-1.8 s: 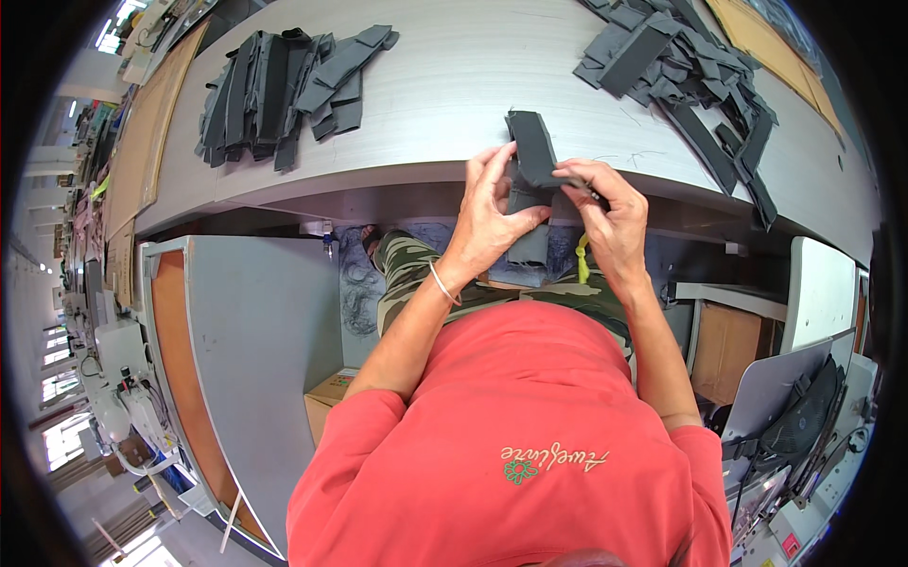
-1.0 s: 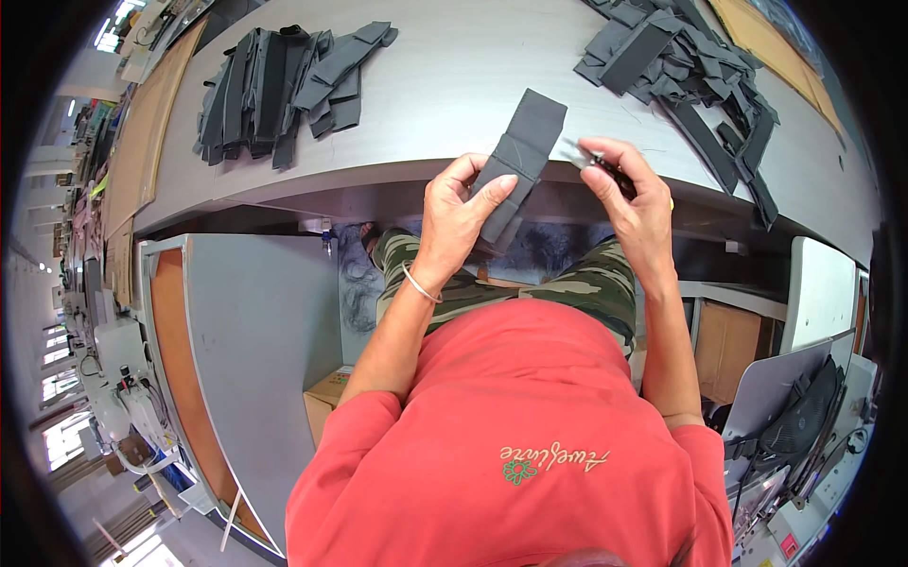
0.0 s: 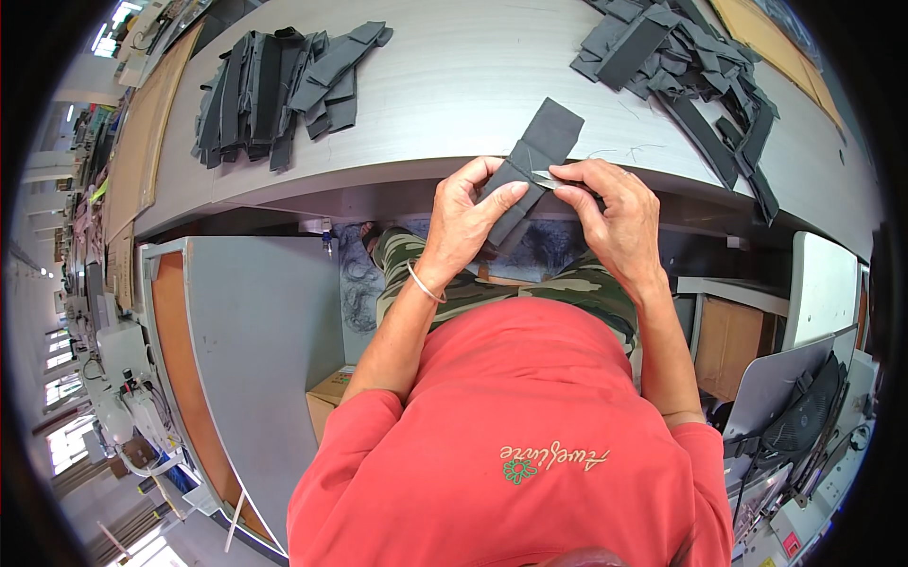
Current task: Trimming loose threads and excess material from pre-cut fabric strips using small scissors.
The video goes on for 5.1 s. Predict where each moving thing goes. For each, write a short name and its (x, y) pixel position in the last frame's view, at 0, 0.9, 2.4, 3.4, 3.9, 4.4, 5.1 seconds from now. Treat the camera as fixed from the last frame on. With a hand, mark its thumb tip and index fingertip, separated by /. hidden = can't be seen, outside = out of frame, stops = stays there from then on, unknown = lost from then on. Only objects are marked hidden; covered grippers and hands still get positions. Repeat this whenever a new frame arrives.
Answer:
small thread snips with yellow ribbon: (562, 183) (549, 178) (563, 164) (572, 164) (577, 142) (583, 176) (656, 179)
right hand: (562, 188)/(562, 172) (550, 184)/(550, 171) (577, 167)/(569, 152) (570, 170)/(554, 144) (572, 162)/(561, 138) (574, 175)/(571, 155) (629, 173)/(615, 174)

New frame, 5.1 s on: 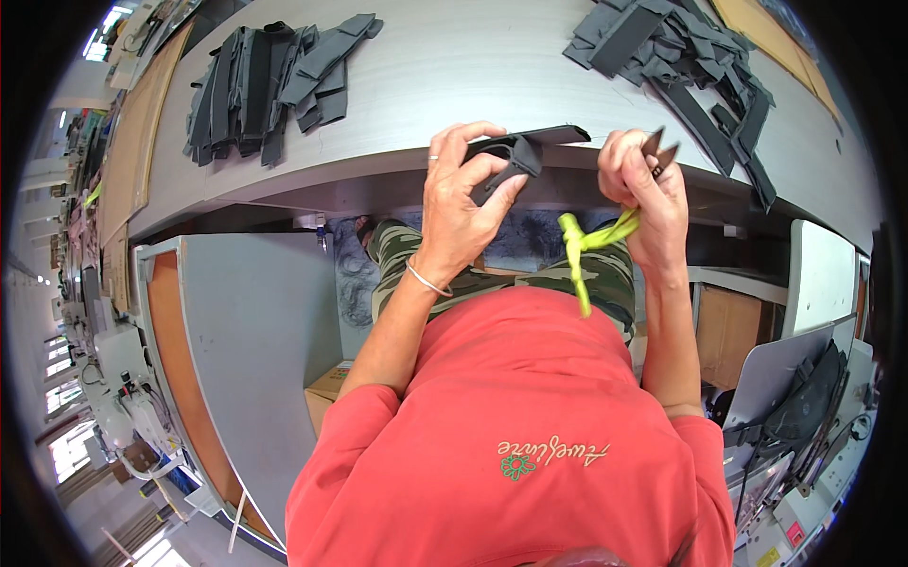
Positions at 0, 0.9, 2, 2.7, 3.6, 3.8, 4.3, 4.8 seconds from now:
dark gray fabric strip: (519, 150) (522, 163) (514, 155) (494, 138) (523, 152) (545, 227) (517, 214) (518, 215)
small thread snips with yellow ribbon: (653, 163) (545, 178) (564, 165) (570, 192) (592, 202) (614, 156) (578, 160) (545, 155)
left hand: (518, 188)/(511, 173) (516, 188)/(516, 156) (519, 162)/(518, 164) (513, 163)/(506, 164) (526, 168)/(520, 182) (492, 126)/(488, 114) (499, 151)/(529, 154) (498, 151)/(529, 155)
right hand: (625, 157)/(611, 158) (534, 181)/(518, 156) (544, 164)/(545, 159) (564, 196)/(567, 182) (565, 201)/(570, 180) (571, 152)/(577, 152) (570, 167)/(565, 142) (548, 160)/(541, 144)

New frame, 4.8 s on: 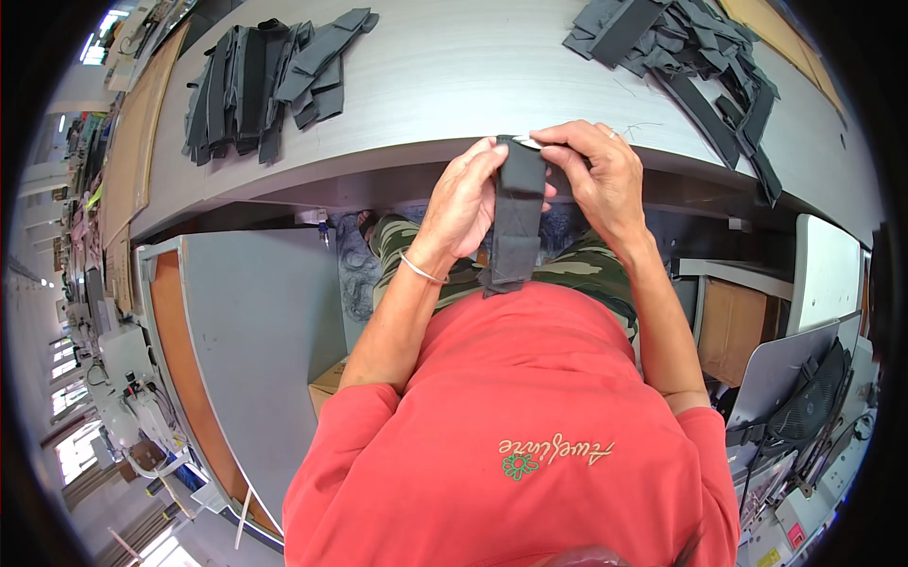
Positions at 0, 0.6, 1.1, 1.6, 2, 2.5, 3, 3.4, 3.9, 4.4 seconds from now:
dark gray fabric strip: (518, 210) (510, 206) (501, 209) (503, 212) (506, 211) (530, 213) (507, 202) (509, 189) (514, 189) (489, 194)
small thread snips with yellow ribbon: (545, 147) (557, 122) (527, 186) (517, 195) (521, 172) (575, 149) (600, 190) (577, 178) (598, 180) (556, 218)
left hand: (496, 145)/(529, 148) (498, 145)/(516, 144) (475, 136)/(499, 144) (478, 138)/(492, 144) (475, 141)/(495, 142) (516, 208)/(538, 187) (512, 218)/(514, 176) (518, 222)/(499, 165) (507, 200)/(500, 156) (474, 185)/(498, 168)
right hand: (548, 153)/(541, 137) (535, 127)/(537, 117) (524, 193)/(520, 178) (516, 202)/(511, 182) (520, 178)/(514, 160) (542, 156)/(542, 142) (567, 201)/(553, 194) (525, 201)/(520, 171) (552, 192)/(556, 179) (502, 222)/(509, 226)

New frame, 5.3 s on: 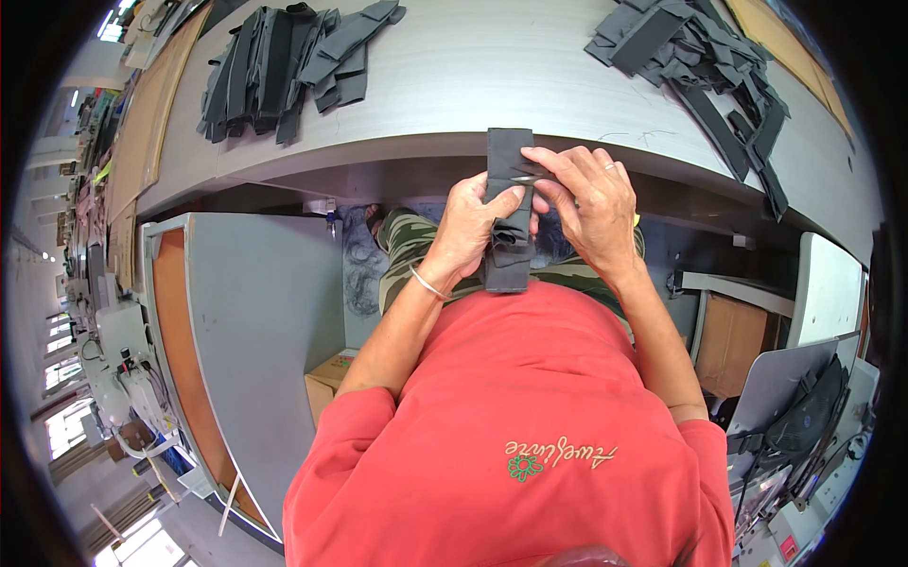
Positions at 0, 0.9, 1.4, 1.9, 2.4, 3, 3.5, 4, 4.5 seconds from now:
dark gray fabric strip: (509, 213) (514, 218) (517, 222) (514, 205) (526, 164) (498, 128) (475, 136) (449, 131) (456, 133)
small thread snips with yellow ribbon: (539, 179) (557, 175) (542, 185) (592, 189) (599, 212) (553, 251) (546, 231) (565, 175) (555, 172)
left hand: (522, 188)/(531, 183) (527, 195)/(535, 194) (529, 198)/(537, 191) (526, 190)/(525, 189) (512, 169)/(478, 114) (464, 131)/(472, 105) (473, 132)/(469, 132) (464, 136)/(471, 123) (486, 149)/(484, 130)
right hand: (539, 185)/(529, 152) (543, 174)/(525, 148) (550, 187)/(542, 173) (570, 205)/(563, 213) (560, 201)/(549, 184) (552, 234)/(535, 220) (553, 221)/(542, 215) (547, 192)/(546, 152) (545, 176)/(545, 156)

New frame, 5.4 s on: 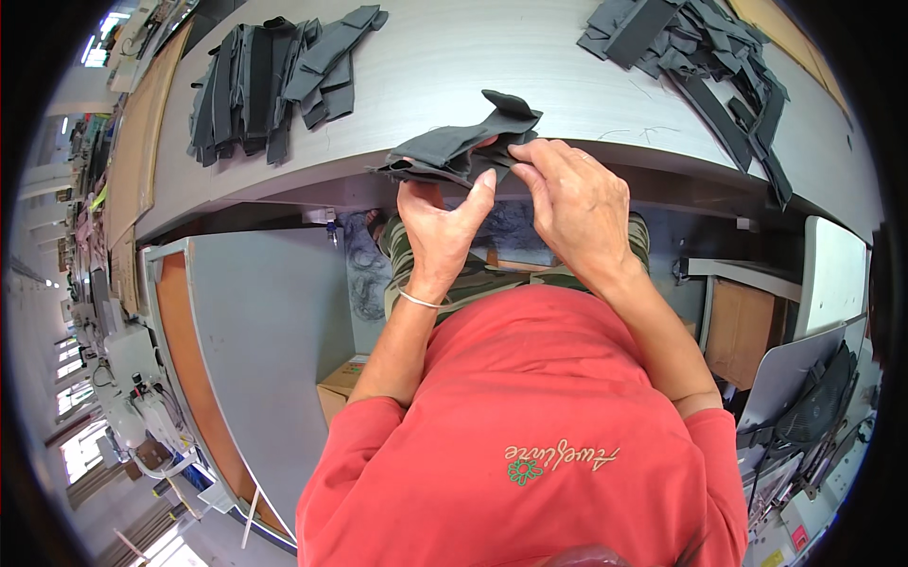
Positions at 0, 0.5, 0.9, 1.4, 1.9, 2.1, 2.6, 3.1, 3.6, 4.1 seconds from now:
dark gray fabric strip: (457, 147) (467, 151) (472, 137) (493, 167) (515, 190) (516, 212) (501, 212) (505, 216) (496, 207) (498, 208)
small thread snips with yellow ribbon: (516, 162) (511, 160) (539, 156) (580, 149) (565, 146) (561, 140) (574, 144) (587, 147) (568, 183) (569, 182)
left hand: (494, 179)/(469, 143) (502, 184)/(475, 155) (513, 171)/(495, 138) (483, 148)/(471, 141) (520, 178)/(502, 134) (524, 192)/(517, 135) (501, 194)/(515, 140) (499, 191)/(532, 167) (483, 183)/(519, 172) (489, 183)/(515, 167)
right hand: (517, 169)/(524, 156) (519, 165)/(525, 157) (537, 156)/(537, 153) (569, 154)/(566, 131) (557, 160)/(554, 127) (558, 150)/(552, 121) (569, 154)/(568, 124) (563, 160)/(558, 163) (566, 189)/(556, 182) (565, 192)/(557, 177)

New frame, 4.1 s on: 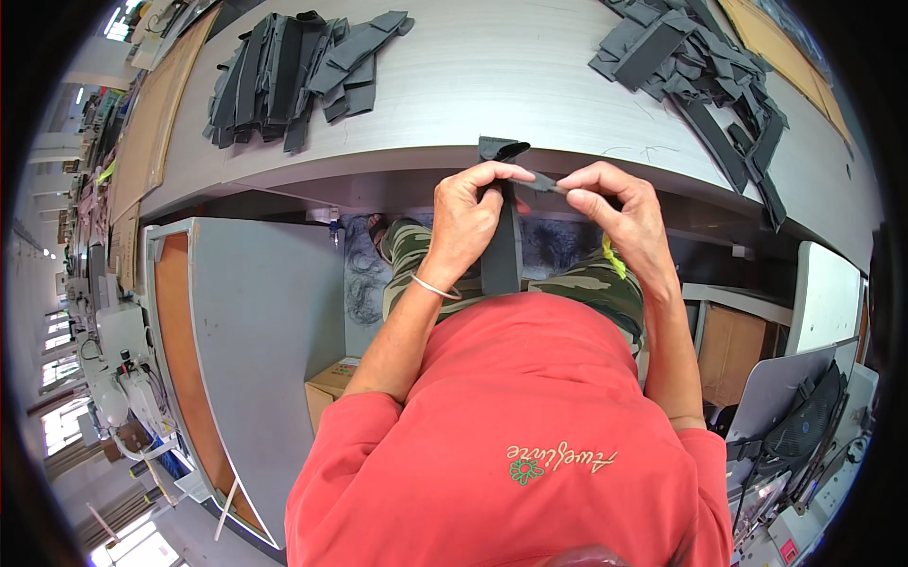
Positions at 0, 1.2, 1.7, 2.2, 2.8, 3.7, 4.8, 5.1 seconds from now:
dark gray fabric strip: (504, 213) (509, 236) (516, 216) (528, 196) (533, 204) (521, 208) (533, 199) (531, 202)
small thread snips with yellow ribbon: (573, 191) (566, 157) (581, 173) (565, 196) (550, 200) (569, 199) (582, 219) (590, 223)
left hand: (497, 189)/(523, 175) (523, 204)/(538, 172) (513, 179)/(529, 173) (537, 205)/(525, 147) (538, 213)/(536, 159) (516, 203)/(536, 166) (525, 174)/(528, 200) (519, 173)/(526, 199)
right hand: (568, 200)/(562, 186) (569, 162)/(563, 149) (564, 186)/(569, 153) (564, 204)/(557, 187) (551, 205)/(549, 192) (568, 201)/(565, 187) (558, 209)/(551, 196) (560, 232)/(545, 208)

